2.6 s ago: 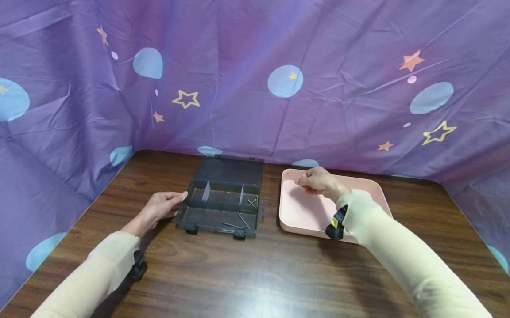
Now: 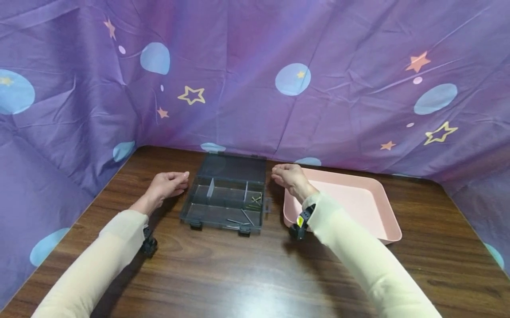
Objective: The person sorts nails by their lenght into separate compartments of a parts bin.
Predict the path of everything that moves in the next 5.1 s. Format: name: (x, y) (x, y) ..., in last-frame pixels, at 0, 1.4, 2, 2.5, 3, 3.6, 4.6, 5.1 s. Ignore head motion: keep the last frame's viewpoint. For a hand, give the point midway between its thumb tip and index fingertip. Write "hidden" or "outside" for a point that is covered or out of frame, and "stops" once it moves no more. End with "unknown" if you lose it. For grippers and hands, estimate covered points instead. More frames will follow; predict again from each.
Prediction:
left hand: (198, 173) (216, 160) (210, 155) (208, 149) (204, 150) (194, 160) (194, 201) (195, 205)
right hand: (278, 169) (274, 168) (273, 160) (273, 153) (278, 155) (279, 169) (274, 209) (274, 214)

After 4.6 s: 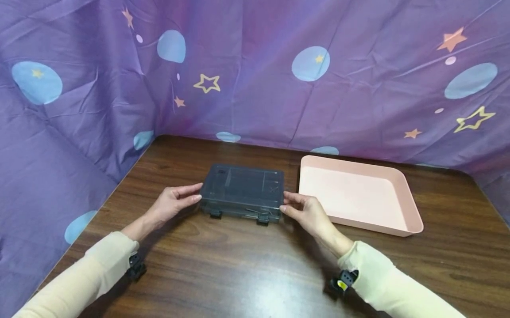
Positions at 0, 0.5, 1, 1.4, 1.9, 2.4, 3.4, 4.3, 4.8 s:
left hand: (210, 189) (211, 193) (212, 196) (213, 195) (213, 192) (214, 193) (216, 198) stops
right hand: (289, 199) (289, 204) (287, 206) (288, 206) (288, 206) (287, 206) (285, 206) stops

